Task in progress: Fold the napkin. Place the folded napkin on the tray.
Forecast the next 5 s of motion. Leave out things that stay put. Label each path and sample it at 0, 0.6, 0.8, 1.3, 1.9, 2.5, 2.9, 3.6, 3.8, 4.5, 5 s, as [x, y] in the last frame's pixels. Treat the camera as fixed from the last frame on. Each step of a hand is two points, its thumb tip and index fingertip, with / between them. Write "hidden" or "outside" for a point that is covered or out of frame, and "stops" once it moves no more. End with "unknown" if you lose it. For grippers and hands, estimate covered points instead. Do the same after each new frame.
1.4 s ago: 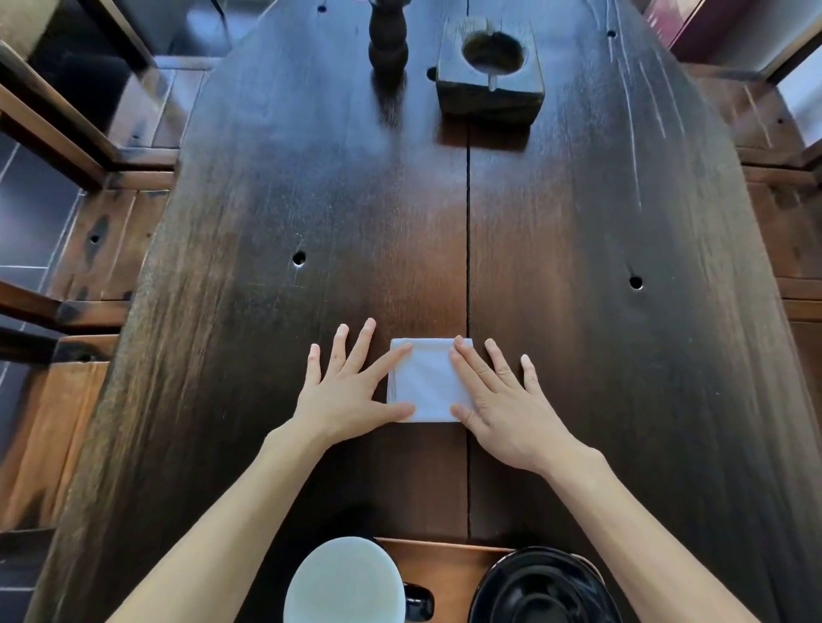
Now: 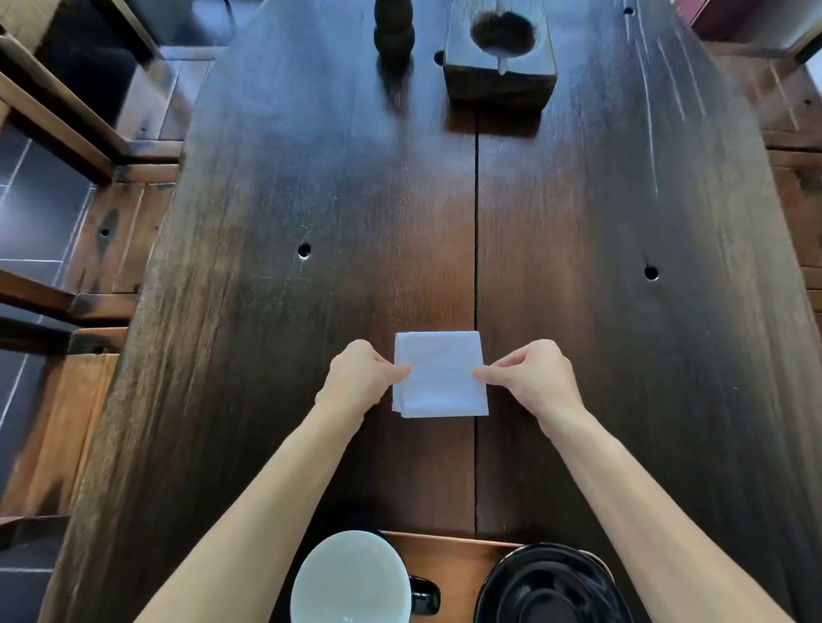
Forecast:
white folded napkin: [439, 374] [440, 374] [443, 376] [487, 469] outside outside outside outside outside outside outside
left hand: [405, 363]/[395, 372] [399, 371]/[403, 379] [399, 372]/[405, 385] [434, 455]/[444, 469] outside outside outside outside outside outside outside
right hand: [470, 369]/[486, 375] [474, 370]/[483, 376] [482, 373]/[486, 383] [545, 456]/[540, 463] outside outside outside outside outside outside outside

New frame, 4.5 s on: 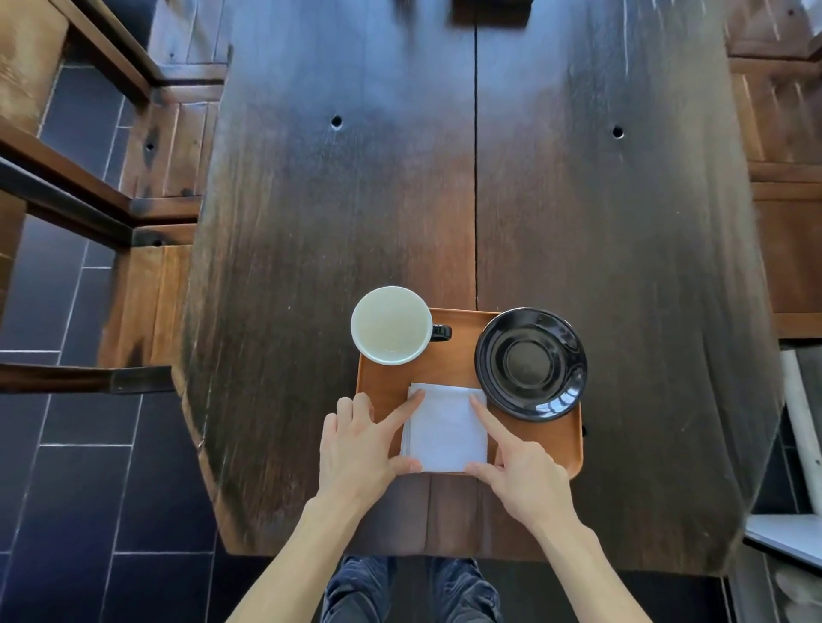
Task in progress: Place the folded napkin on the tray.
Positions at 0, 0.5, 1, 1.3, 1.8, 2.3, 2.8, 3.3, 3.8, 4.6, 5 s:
left hand: [423, 453]/[411, 383] [351, 363]/[354, 383] [354, 314]/[345, 332] [355, 309]/[345, 329] [354, 332]/[335, 357] [347, 310]/[337, 347] [355, 324]/[350, 355] [356, 316]/[344, 346] [349, 305]/[341, 334] [347, 317]/[337, 347] [399, 333]/[394, 365]
right hand: [463, 455]/[481, 388] [476, 372]/[478, 388] [419, 323]/[435, 364] [421, 333]/[433, 371] [425, 310]/[438, 344] [425, 303]/[449, 344] [423, 309]/[441, 327] [425, 313]/[440, 339] [426, 325]/[439, 351] [427, 321]/[435, 348] [490, 314]/[489, 358]

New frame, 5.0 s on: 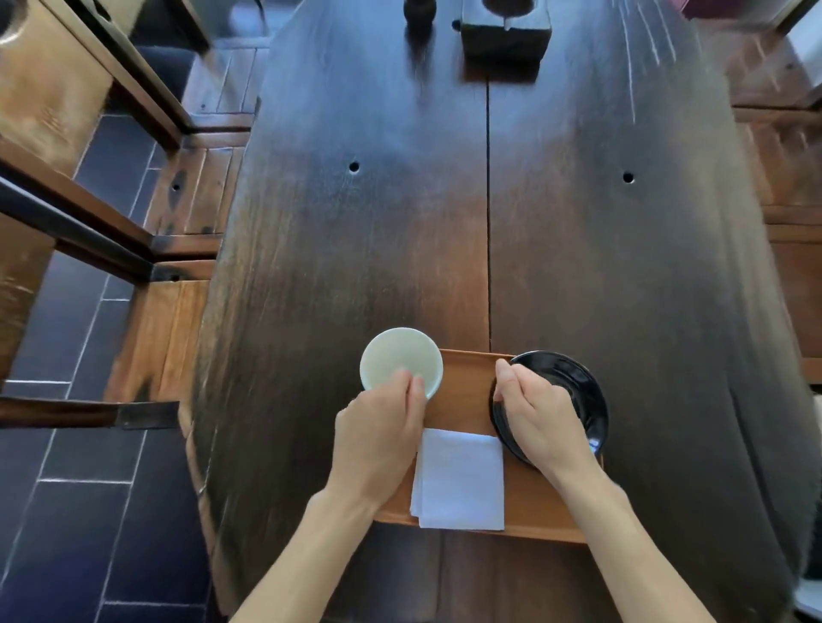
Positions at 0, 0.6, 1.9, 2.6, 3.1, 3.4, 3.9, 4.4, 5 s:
black saucer: [561, 399] [554, 412] stops
left hand: [413, 377]/[406, 411] [502, 384]/[493, 395] [496, 371]/[497, 381] [495, 395]/[492, 407] [501, 382]/[493, 403] [498, 371]/[495, 390] [489, 384]/[491, 403] [430, 463]/[416, 476] [431, 452]/[422, 470]
right hand: [506, 359]/[506, 405] [607, 444]/[614, 480] [602, 436]/[619, 473] [614, 426]/[614, 454] [611, 425]/[609, 442] [611, 420]/[621, 453] [624, 418]/[635, 460] [504, 474]/[520, 508] [482, 463]/[498, 487]

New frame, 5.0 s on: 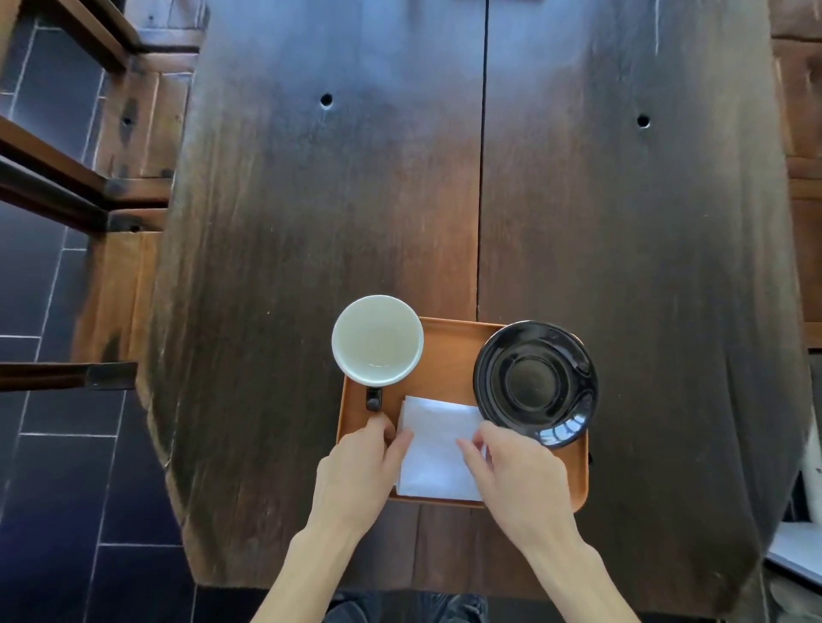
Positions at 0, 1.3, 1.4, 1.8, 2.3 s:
left hand: [409, 428]/[400, 446] [425, 459]/[413, 439] [423, 459]/[413, 439] [416, 468]/[408, 414] [415, 462]/[408, 400]
right hand: [463, 439]/[479, 463] [411, 400]/[422, 392] [410, 398]/[421, 393] [448, 413]/[452, 402] [471, 471]/[480, 407]

